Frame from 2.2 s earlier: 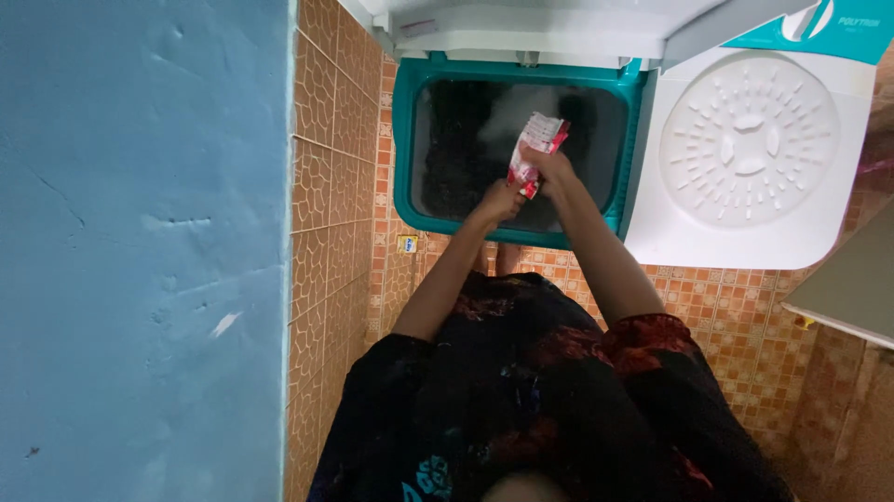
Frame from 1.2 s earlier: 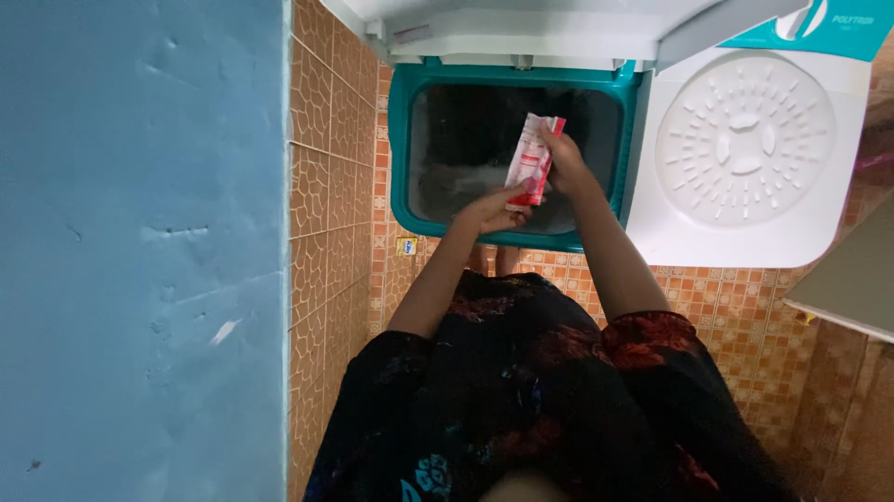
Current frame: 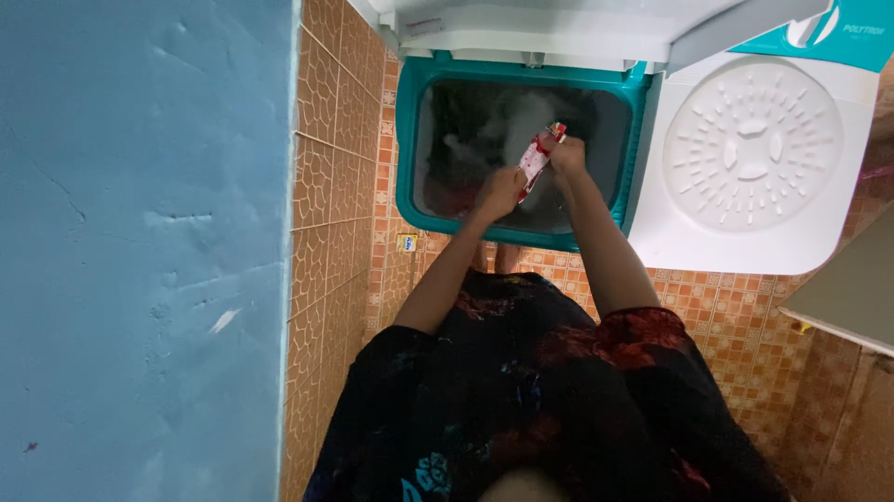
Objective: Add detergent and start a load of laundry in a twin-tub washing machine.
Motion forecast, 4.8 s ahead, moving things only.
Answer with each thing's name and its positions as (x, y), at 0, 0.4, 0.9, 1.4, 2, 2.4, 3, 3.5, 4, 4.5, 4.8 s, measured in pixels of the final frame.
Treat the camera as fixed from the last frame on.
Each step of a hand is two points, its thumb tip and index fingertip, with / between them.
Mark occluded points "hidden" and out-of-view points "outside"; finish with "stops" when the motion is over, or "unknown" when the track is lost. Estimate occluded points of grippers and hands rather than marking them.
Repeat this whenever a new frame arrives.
red and white detergent sachet: (539, 158) (538, 170) (517, 147) (522, 158) (525, 165) (534, 153) (534, 138) (526, 139) (532, 131) (519, 139) (521, 144)
left hand: (522, 170)/(519, 180) (520, 178)/(512, 187) (503, 159)/(506, 168) (511, 169)/(511, 182) (512, 173)/(511, 187) (526, 170)/(513, 156) (523, 156)/(501, 144) (512, 166)/(498, 149) (511, 162)/(508, 135) (517, 167)/(506, 140) (515, 160)/(514, 146)
right hand: (540, 133)/(539, 137) (559, 131)/(555, 133) (511, 160)/(508, 165) (526, 139)/(526, 142) (541, 129)/(540, 133) (555, 104)/(550, 118) (547, 139)/(556, 143) (546, 141)/(556, 140) (525, 141)/(533, 142) (524, 143)/(526, 146) (540, 136)/(544, 133)

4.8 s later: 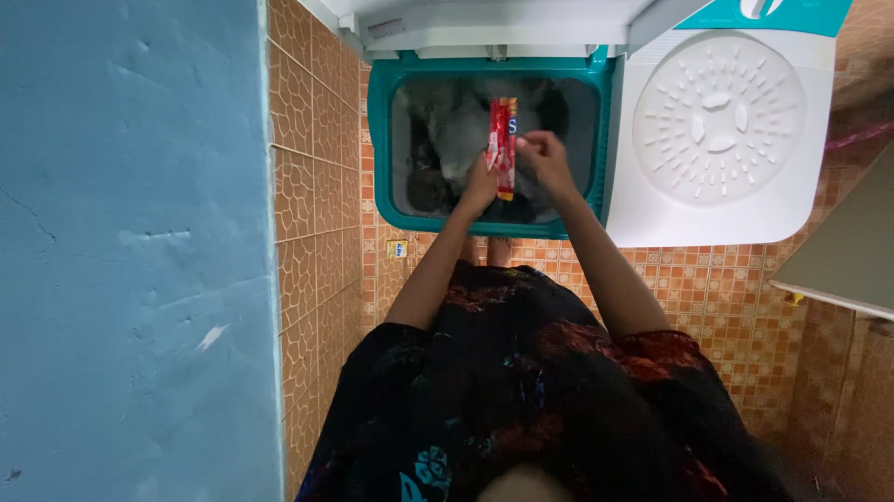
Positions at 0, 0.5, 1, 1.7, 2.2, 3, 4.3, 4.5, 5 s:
red and white detergent sachet: (503, 145) (517, 141) (527, 134) (530, 126) (526, 140) (521, 150) (503, 122) (508, 125) (511, 144)
left hand: (498, 161)/(496, 147) (508, 156)/(515, 167) (525, 168)/(535, 165) (512, 158)/(516, 167) (505, 163)/(504, 162) (508, 169)/(508, 173) (492, 160)/(488, 162) (498, 168)/(495, 169) (498, 185)/(499, 184)
right hand: (522, 137)/(525, 134) (515, 142)/(510, 151) (531, 128)/(526, 139) (513, 141)/(507, 144) (515, 128)/(513, 128) (520, 125)/(521, 122) (492, 147)/(493, 151) (500, 144)/(499, 146) (520, 130)/(519, 129)

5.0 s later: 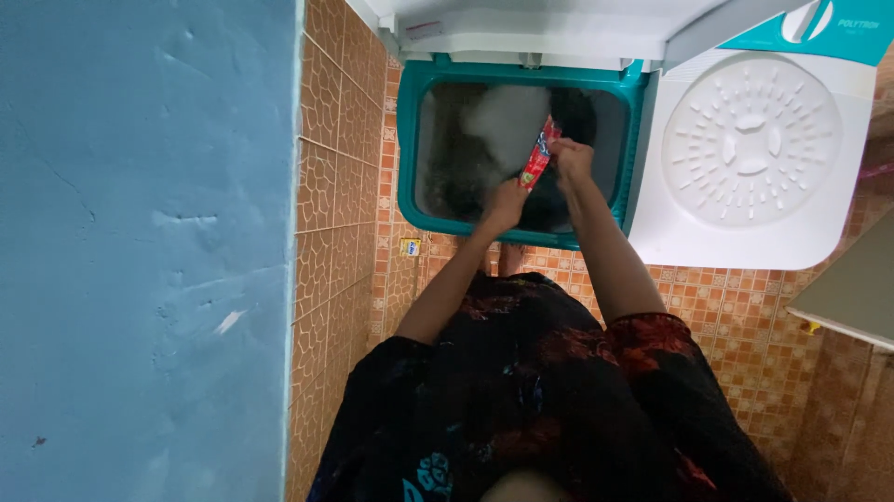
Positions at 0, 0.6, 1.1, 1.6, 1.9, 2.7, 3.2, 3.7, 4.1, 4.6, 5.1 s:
red and white detergent sachet: (539, 155) (532, 147) (526, 131) (527, 138) (534, 146) (538, 161) (535, 169) (537, 175) (526, 175) (513, 197) (524, 164)
left hand: (522, 195)/(523, 194) (516, 175)/(512, 182) (515, 162)/(512, 185) (519, 164)/(520, 170) (519, 170)/(516, 179) (526, 181)/(522, 188) (523, 186)/(521, 189) (523, 192)/(517, 199) (503, 185)/(496, 196) (497, 191)/(489, 180) (519, 159)/(508, 157)
right hand: (549, 141)/(548, 141) (571, 123)/(556, 139) (529, 141)/(517, 151) (519, 152)/(517, 163) (524, 156)/(525, 166) (539, 141)/(537, 147) (539, 147)/(538, 145) (553, 144)/(550, 145) (557, 154)/(551, 164) (552, 203)/(563, 203) (558, 190)/(570, 189)

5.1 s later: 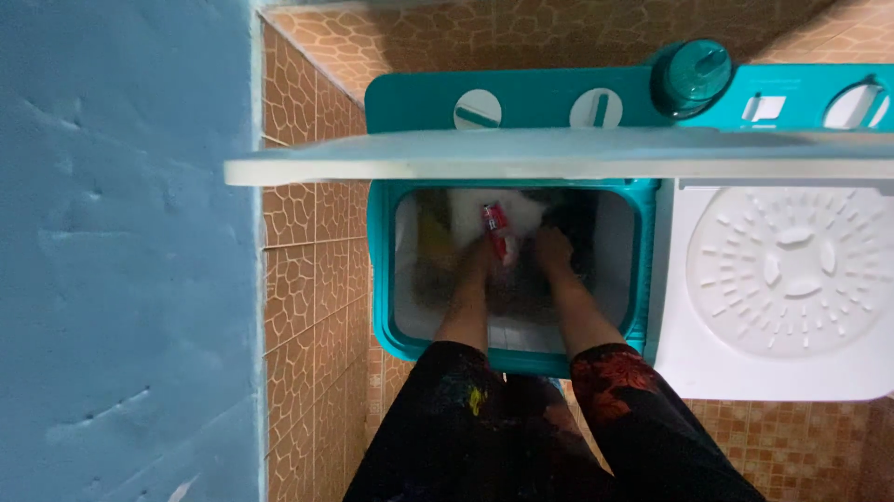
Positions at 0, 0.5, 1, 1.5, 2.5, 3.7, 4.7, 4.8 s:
red and white detergent sachet: (497, 231) (490, 207) (467, 221) hidden hidden hidden hidden hidden
left hand: (492, 229)/(481, 227) (489, 217)/(486, 222) (493, 228)/(489, 241) (491, 218)/(493, 192) (460, 216)/(459, 204) (487, 232)/(477, 211) (463, 233)/(463, 217) (461, 231)/(457, 216)
right hand: (538, 236)/(550, 232) (528, 239)/(539, 231) (531, 224)/(529, 213) (519, 225)/(523, 219) (533, 206)/(537, 206) (531, 224)/(537, 221) (518, 222)/(517, 207) (516, 227)/(520, 222)

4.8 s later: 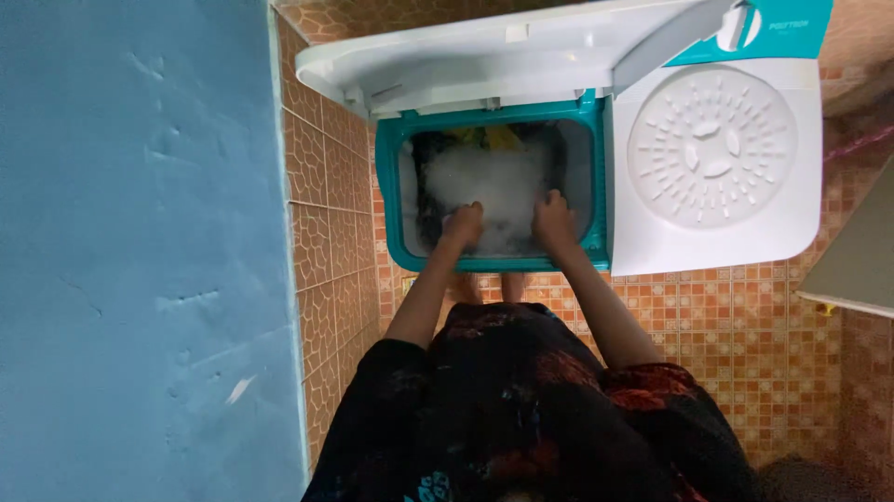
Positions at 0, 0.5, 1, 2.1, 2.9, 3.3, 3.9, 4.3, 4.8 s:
left hand: (482, 222)/(477, 206) (466, 205)/(453, 166) (456, 195)/(440, 174) (452, 201)/(442, 206) (451, 199)/(419, 168) (452, 198)/(419, 169) (454, 202)/(424, 174) stops
right hand: (539, 216)/(542, 211) (548, 209)/(550, 170) (544, 199)/(551, 171) (550, 193)/(553, 196) (535, 194)/(553, 154) (537, 193)/(555, 155) (538, 197)/(554, 162) (535, 199)/(550, 165) (538, 203)/(553, 170)

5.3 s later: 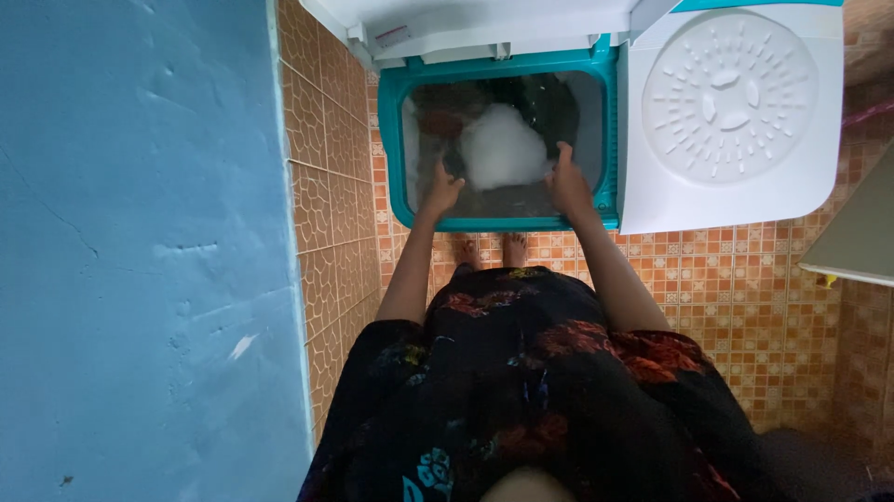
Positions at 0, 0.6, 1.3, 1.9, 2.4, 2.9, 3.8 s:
left hand: (466, 176)/(437, 148) (466, 174)/(435, 144) (467, 174)/(436, 144) (465, 176)/(438, 147) (469, 178)/(447, 150) (465, 175)/(460, 147) (443, 145)/(428, 118)
right hand: (547, 173)/(561, 140) (549, 170)/(563, 136) (548, 169)/(564, 135) (549, 171)/(565, 137) (552, 173)/(566, 140) (550, 173)/(552, 152) (548, 123)/(569, 84)

